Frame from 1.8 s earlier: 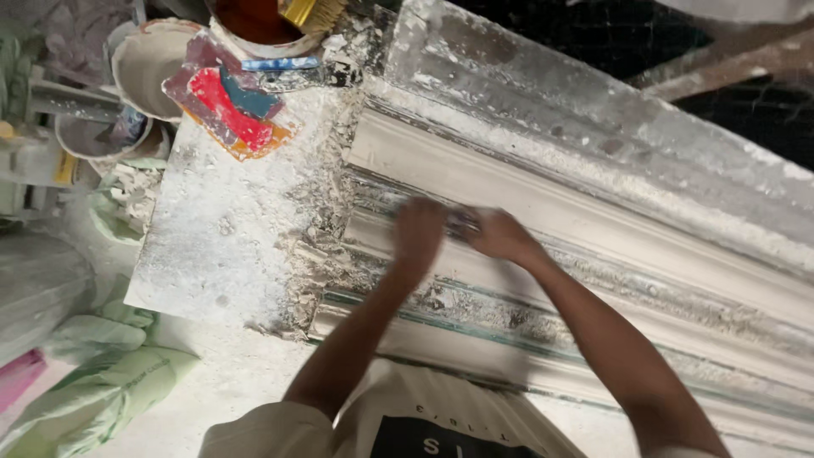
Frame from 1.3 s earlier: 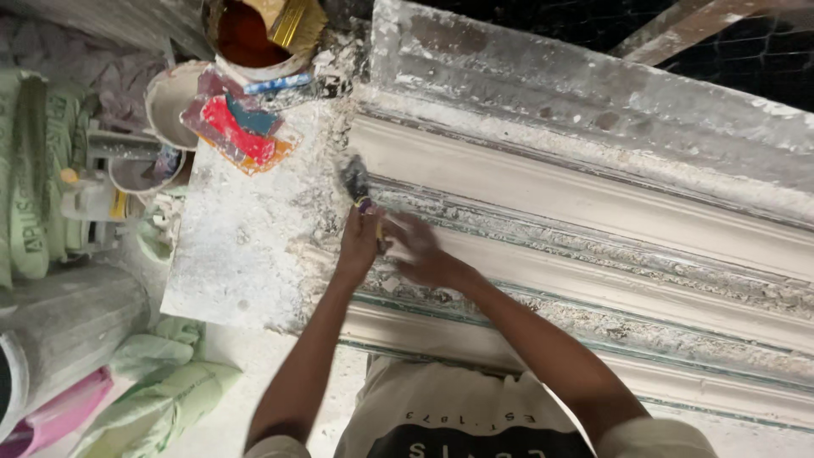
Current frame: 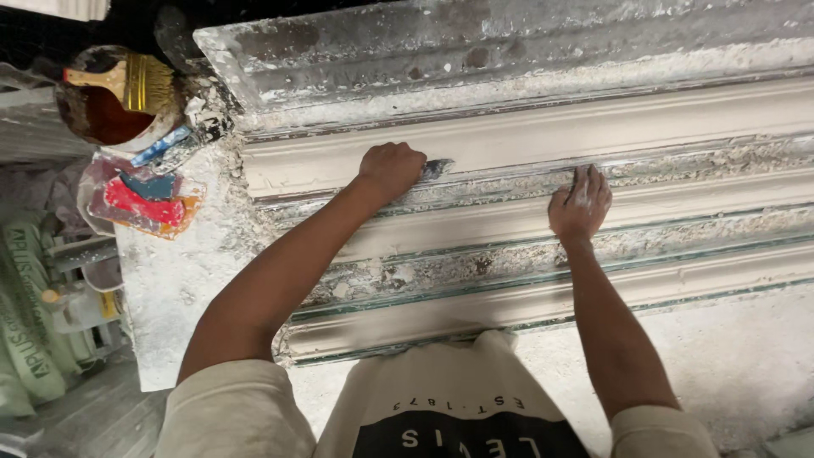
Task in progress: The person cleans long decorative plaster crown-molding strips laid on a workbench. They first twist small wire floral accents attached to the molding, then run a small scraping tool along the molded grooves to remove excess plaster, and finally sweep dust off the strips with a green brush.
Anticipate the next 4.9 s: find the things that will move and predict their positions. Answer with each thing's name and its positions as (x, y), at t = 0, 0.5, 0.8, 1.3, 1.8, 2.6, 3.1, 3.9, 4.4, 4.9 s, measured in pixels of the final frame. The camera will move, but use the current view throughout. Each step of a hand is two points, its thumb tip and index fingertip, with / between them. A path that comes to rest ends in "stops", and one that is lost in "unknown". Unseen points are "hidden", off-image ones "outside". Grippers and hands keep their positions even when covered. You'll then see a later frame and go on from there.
small metal putty scraper: (429, 169) (294, 204) (433, 183) (493, 173) (405, 188) (512, 151) (432, 161) (528, 176) (466, 180) (586, 163)
left hand: (414, 171)/(416, 172) (252, 217)/(292, 207) (403, 191)/(418, 180) (470, 178)/(468, 176) (388, 198)/(392, 187) (495, 159)/(479, 157) (441, 168)/(425, 161) (509, 187)/(537, 175) (430, 186)/(470, 174) (568, 163)/(571, 158)
right hand: (565, 183)/(583, 160) (560, 178)/(582, 159) (564, 181)/(581, 159) (582, 183)/(590, 161) (577, 188)/(585, 163) (555, 186)/(572, 161) (691, 151)/(710, 137) (678, 160)/(698, 143) (675, 165)/(691, 147) (677, 162)/(687, 144)

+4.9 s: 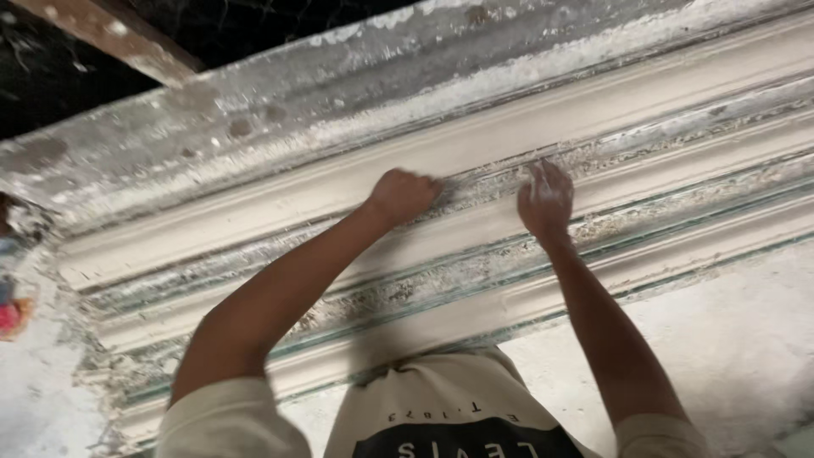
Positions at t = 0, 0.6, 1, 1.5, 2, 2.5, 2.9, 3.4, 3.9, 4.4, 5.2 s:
small metal putty scraper: (443, 190) (359, 197) (333, 228) (429, 184) (498, 161) (394, 190) (529, 150) (583, 151) (460, 173) (482, 166) (574, 137)
left hand: (422, 193)/(429, 187) (343, 196)/(337, 194) (308, 244)/(336, 225) (411, 189)/(414, 188) (482, 182)/(480, 172) (382, 198)/(379, 191) (520, 161)/(511, 159) (562, 171)/(573, 154) (463, 177)/(451, 171) (480, 177)/(470, 172) (568, 146)/(557, 145)
right hand: (526, 175)/(532, 155) (530, 182)/(531, 164) (532, 184)/(532, 168) (537, 184)/(534, 164) (540, 178)/(540, 151) (524, 183)/(532, 158) (612, 164)/(615, 147) (691, 130)/(692, 111) stops

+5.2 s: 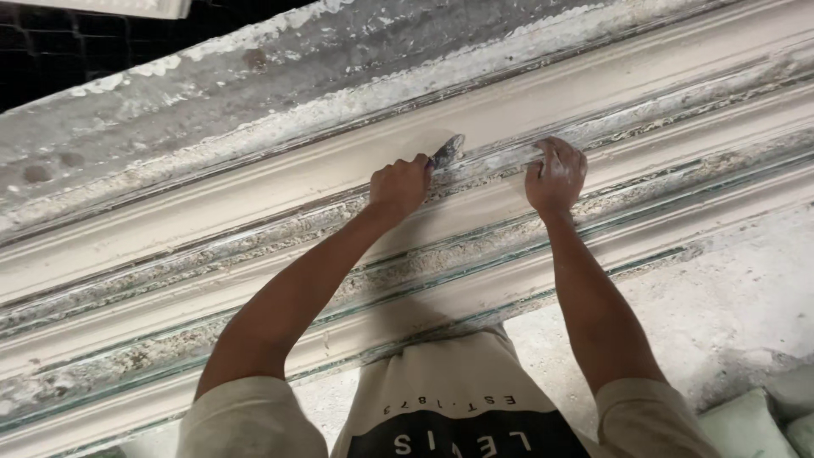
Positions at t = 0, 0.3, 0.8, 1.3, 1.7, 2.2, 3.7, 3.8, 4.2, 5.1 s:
small metal putty scraper: (439, 158) (372, 178) (397, 169) (481, 144) (567, 117) (397, 190) (372, 178) (390, 174) (487, 142) (494, 139)
left hand: (431, 168)/(425, 165) (367, 187)/(364, 179) (391, 180)/(388, 168) (471, 157)/(462, 153) (555, 126)/(545, 121) (362, 208)/(388, 185) (363, 189)/(370, 173) (389, 183)/(393, 166) (476, 153)/(468, 149) (484, 150)/(476, 140)
right hand: (537, 154)/(537, 134) (531, 153)/(534, 132) (570, 140)/(584, 110) (586, 135)/(597, 109) (586, 137)/(607, 110) (586, 140)/(593, 124) (599, 139)/(603, 113) (600, 138)/(605, 111) (597, 139)/(603, 111) (593, 137)/(601, 110)

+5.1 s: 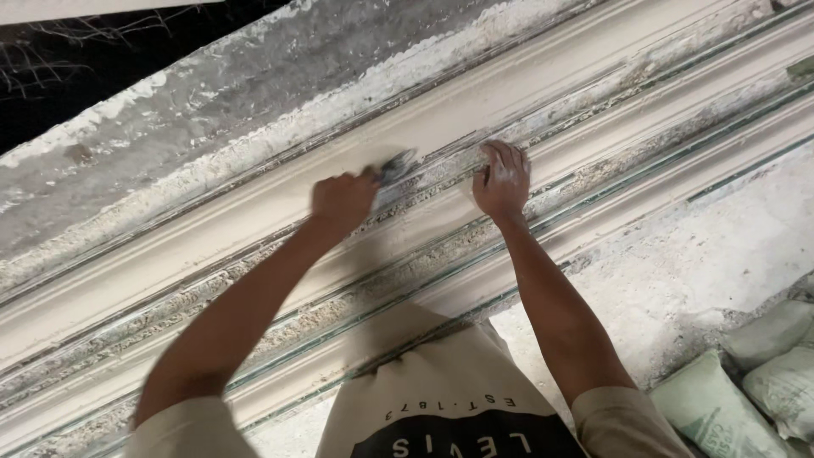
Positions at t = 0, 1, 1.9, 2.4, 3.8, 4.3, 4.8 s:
small metal putty scraper: (388, 170) (470, 127) (461, 141) (352, 200) (451, 151) (504, 124) (487, 133)
left hand: (378, 184)/(372, 173) (465, 136)/(455, 133) (454, 158)/(448, 145) (318, 229)/(338, 199) (433, 174)/(447, 147) (481, 144)/(487, 129) (457, 154)/(477, 132)
right hand: (479, 159)/(480, 132) (557, 134)/(558, 114) (603, 90)/(611, 63) (605, 88)/(604, 67) (603, 92)/(605, 66) stops

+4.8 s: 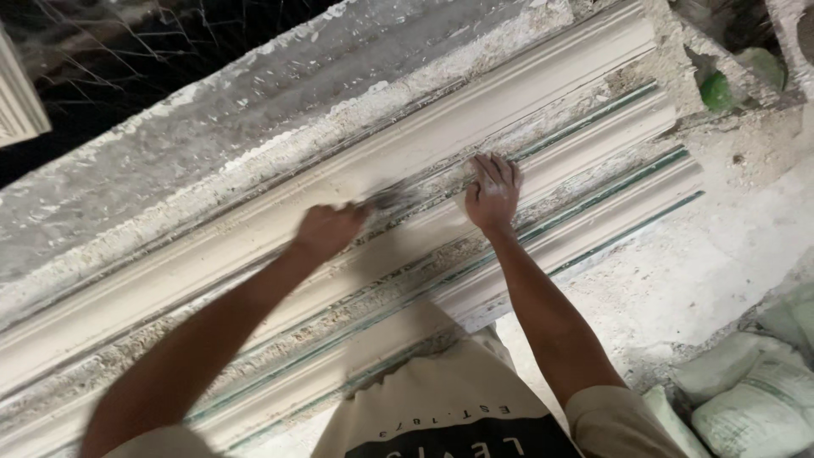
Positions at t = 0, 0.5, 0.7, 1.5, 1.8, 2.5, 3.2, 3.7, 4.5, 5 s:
small metal putty scraper: (378, 201) (401, 185) (422, 176) (405, 185) (377, 197) (392, 181) (395, 181) (407, 179) (473, 148) (583, 95)
left hand: (348, 223)/(368, 201) (380, 202)/(393, 181) (415, 193)/(420, 168) (381, 205)/(390, 186) (353, 215)/(365, 199) (379, 204)/(386, 181) (392, 206)/(399, 196) (396, 202)/(402, 179) (463, 170)/(467, 160) (579, 119)/(575, 110)
right hand: (473, 173)/(469, 146) (487, 178)/(488, 148) (547, 141)/(551, 112) (540, 127)/(538, 98) (540, 125)/(541, 96) (584, 113)/(589, 83) (608, 88)/(638, 50) (609, 95)/(633, 59) stops

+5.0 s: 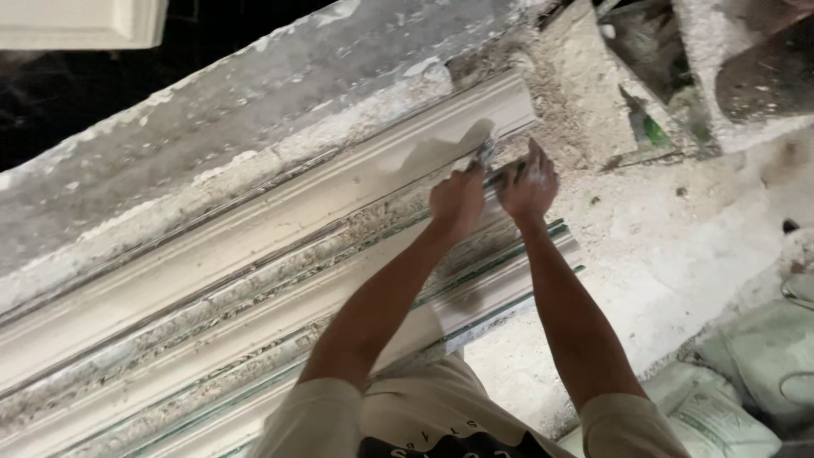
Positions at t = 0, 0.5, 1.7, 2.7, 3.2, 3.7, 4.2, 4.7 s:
small metal putty scraper: (483, 153) (502, 148) (342, 219) (421, 187) (449, 163) (329, 243) (377, 209) (447, 176)
left hand: (479, 178)/(478, 167) (509, 160)/(504, 160) (328, 246)/(336, 237) (419, 200)/(418, 189) (461, 176)/(452, 173) (319, 279)/(327, 251) (359, 232)/(372, 210) (432, 197)/(442, 174)

